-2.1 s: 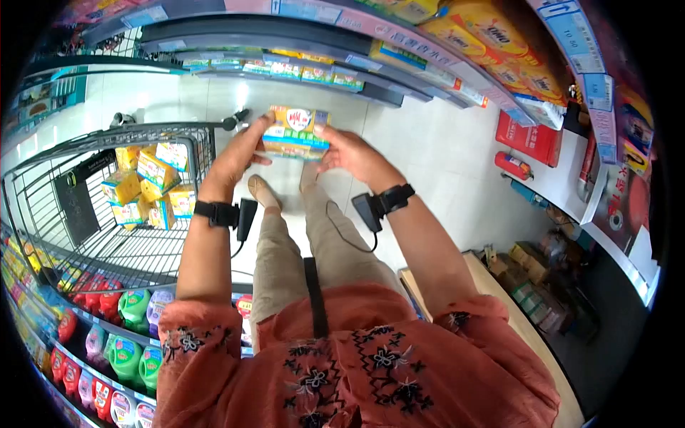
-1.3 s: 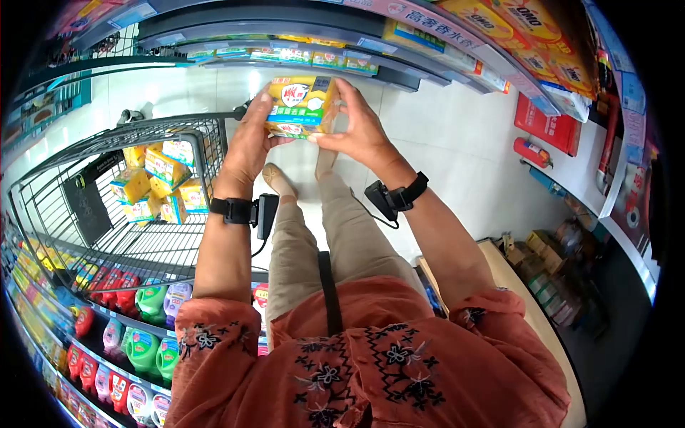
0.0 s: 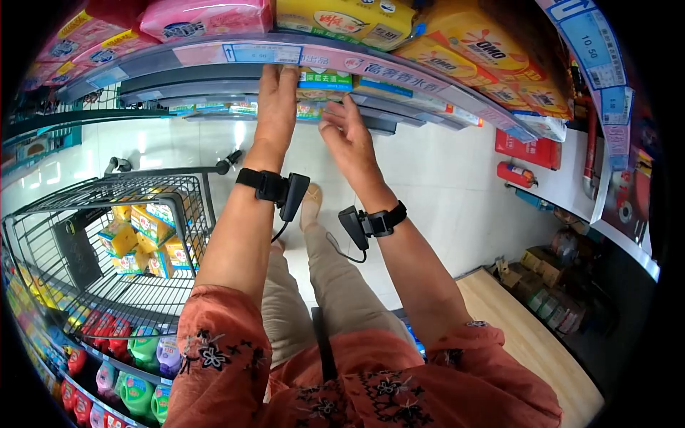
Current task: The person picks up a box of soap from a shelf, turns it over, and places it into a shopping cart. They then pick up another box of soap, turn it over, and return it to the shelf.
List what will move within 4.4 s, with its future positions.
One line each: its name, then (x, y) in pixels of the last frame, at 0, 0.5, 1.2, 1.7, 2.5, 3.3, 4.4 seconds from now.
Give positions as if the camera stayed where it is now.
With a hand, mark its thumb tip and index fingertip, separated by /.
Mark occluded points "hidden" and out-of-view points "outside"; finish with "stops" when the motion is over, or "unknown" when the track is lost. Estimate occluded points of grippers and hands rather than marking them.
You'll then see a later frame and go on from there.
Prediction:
yellow soap pack with blue and green label: (319, 83) (326, 81) (329, 78) (334, 79) hidden hidden (324, 65)
left hand: (290, 66)/(294, 63) (299, 65)/(301, 64) (306, 64)/(305, 64) (304, 72)/(298, 64) (226, 238)/(214, 210) (124, 284)/(125, 272) (105, 227)/(114, 234)
right hand: (322, 123)/(345, 95) (329, 118)/(349, 92) (329, 107)/(350, 85) (329, 115)/(346, 92) (236, 227)/(237, 221) (175, 293)/(177, 285) (180, 278)/(183, 273)

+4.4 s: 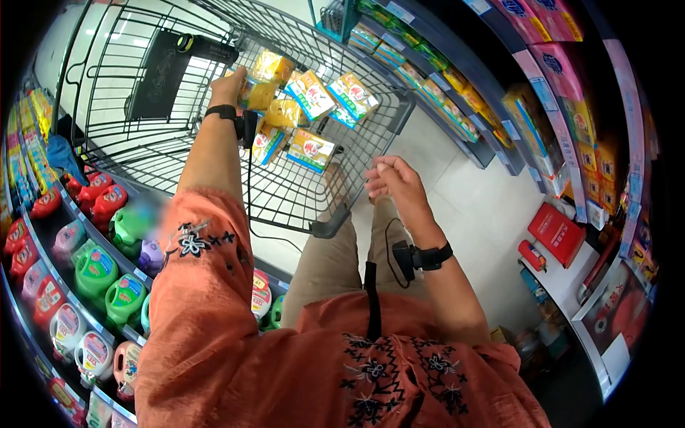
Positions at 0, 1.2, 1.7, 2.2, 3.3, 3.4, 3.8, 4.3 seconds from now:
yellow soap pack with blue and green label: (255, 93) (333, 174) (397, 208) (414, 207) (413, 194) (418, 196) (428, 208) (462, 240)
left hand: (245, 67)/(239, 82) (298, 177)/(309, 140) (345, 190)/(365, 153) (373, 190)/(392, 171) (387, 158)/(401, 192) (389, 160)/(402, 197) (408, 174)/(416, 193) (460, 228)/(461, 222)
right hand: (383, 164)/(373, 162) (400, 185)/(373, 150) (461, 224)/(430, 183) (496, 225)/(461, 191) (470, 197)/(445, 192) (475, 198)/(449, 194) (480, 216)/(456, 208) (507, 244)/(475, 230)

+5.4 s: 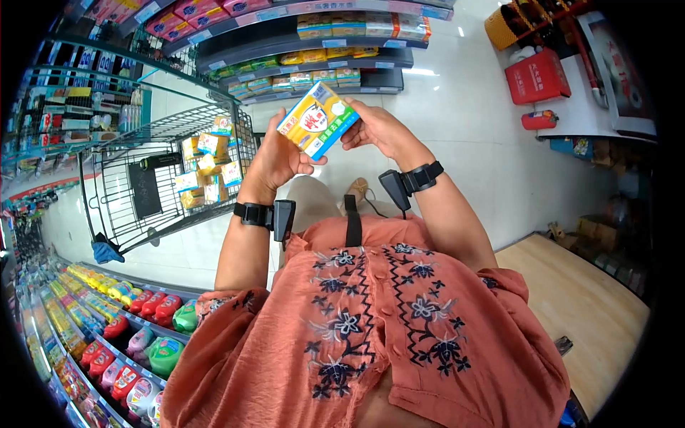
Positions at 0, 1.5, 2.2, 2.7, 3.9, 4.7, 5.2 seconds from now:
yellow soap pack with blue and green label: (318, 121) (347, 118) (345, 123) (347, 121) (318, 94) (328, 97) (347, 99)
left hand: (281, 108)/(319, 122) (315, 98)/(347, 120) (314, 106)/(344, 126) (316, 101)/(345, 124) (281, 86)/(328, 95) (313, 104)/(311, 80) (337, 127)/(321, 68)
right hand: (348, 96)/(340, 125) (380, 101)/(370, 130) (378, 106)/(368, 137) (378, 106)/(368, 133) (366, 91)/(360, 110) (379, 84)/(358, 96) (378, 85)/(357, 94)

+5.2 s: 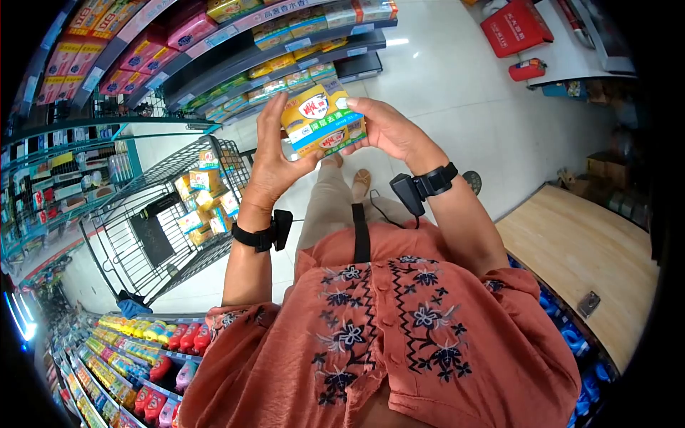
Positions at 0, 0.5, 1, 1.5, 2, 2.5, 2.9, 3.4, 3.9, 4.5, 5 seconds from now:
yellow soap pack with blue and green label: (272, 35) (272, 35) (272, 35) (272, 35) (272, 35) (272, 35) (272, 33) (251, 44) stops
yellow soap pack with blue and green label: (322, 120) (321, 92) (315, 50) (313, 34) (311, 26) stops
left hand: (320, 153)/(284, 94) (299, 100)/(305, 96) (302, 59)/(301, 57) (300, 44)/(296, 43) (297, 35)/(298, 36) (295, 27)/(296, 31) (273, 34)/(258, 27) (249, 50)/(238, 41) (298, 27)/(291, 25) (295, 22)/(293, 24) (288, 25)/(294, 14)
right hand: (352, 97)/(332, 108) (344, 84)/(336, 85) (336, 48)/(334, 48) (332, 40)/(332, 37) (332, 30)/(328, 35) (326, 28)/(326, 31) (327, 28)/(325, 31) (325, 28)/(326, 32) (320, 26)/(316, 26) (313, 18)/(308, 18) (318, 26)/(316, 27)

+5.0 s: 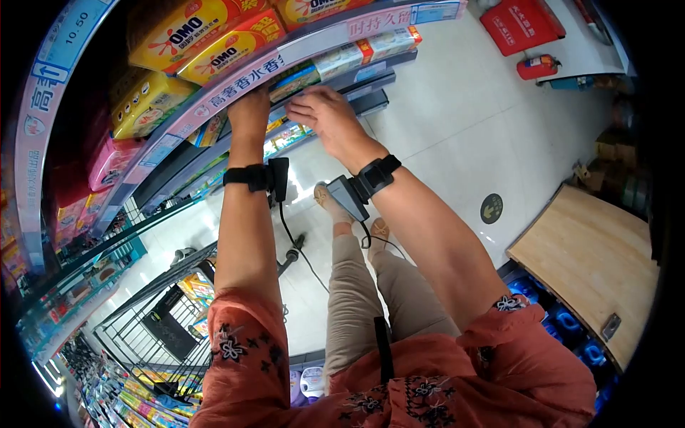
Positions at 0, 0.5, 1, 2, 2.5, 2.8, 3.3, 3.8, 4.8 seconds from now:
yellow soap pack with blue and green label: (208, 132) (208, 132) (211, 127) (239, 108) (228, 107) stops
yellow soap pack with blue and green label: (207, 327) (207, 327) (207, 327) (207, 327) (207, 327) (207, 327) (207, 327) (210, 319) (201, 414)
left hand: (258, 87)/(262, 67) (286, 76)/(283, 62) (219, 113)/(200, 101) (235, 120)/(218, 97) (314, 307)/(299, 287) (237, 347)/(231, 335) (195, 331)/(205, 330) (202, 312)/(208, 322) (207, 427)/(187, 400)
right hand: (304, 93)/(302, 93) (312, 135)/(310, 134) (335, 165)/(329, 164) (330, 201)/(326, 201) (340, 258)/(333, 257) (318, 300)/(315, 296) (269, 318)/(271, 314) (248, 325)/(250, 322) outside/(199, 403)

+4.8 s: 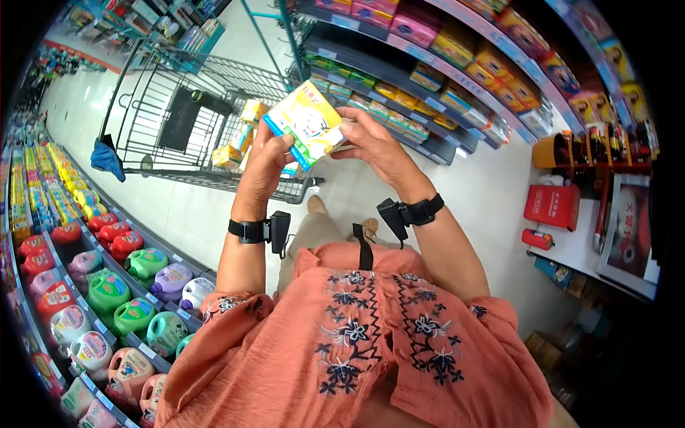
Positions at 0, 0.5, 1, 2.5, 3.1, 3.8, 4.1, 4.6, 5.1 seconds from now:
yellow soap pack with blue and green label: (307, 124) (419, 154) (440, 172) (436, 189) (430, 188) (440, 187) (445, 194) (449, 198) (449, 190)
left hand: (288, 137)/(288, 111) (387, 149)/(386, 125) (430, 155)/(431, 141) (429, 171)/(416, 165) (417, 170)/(405, 172) (392, 165)/(418, 163) (392, 168)/(423, 162) (391, 165)/(427, 165) (407, 169)/(422, 163)
right hand: (347, 122)/(333, 117) (461, 146)/(424, 140) (479, 160)/(431, 168) (476, 166)/(433, 174) (471, 165)/(429, 176) (472, 201)/(459, 178) (478, 208)/(464, 185) (482, 216)/(467, 192) (488, 204)/(462, 181)

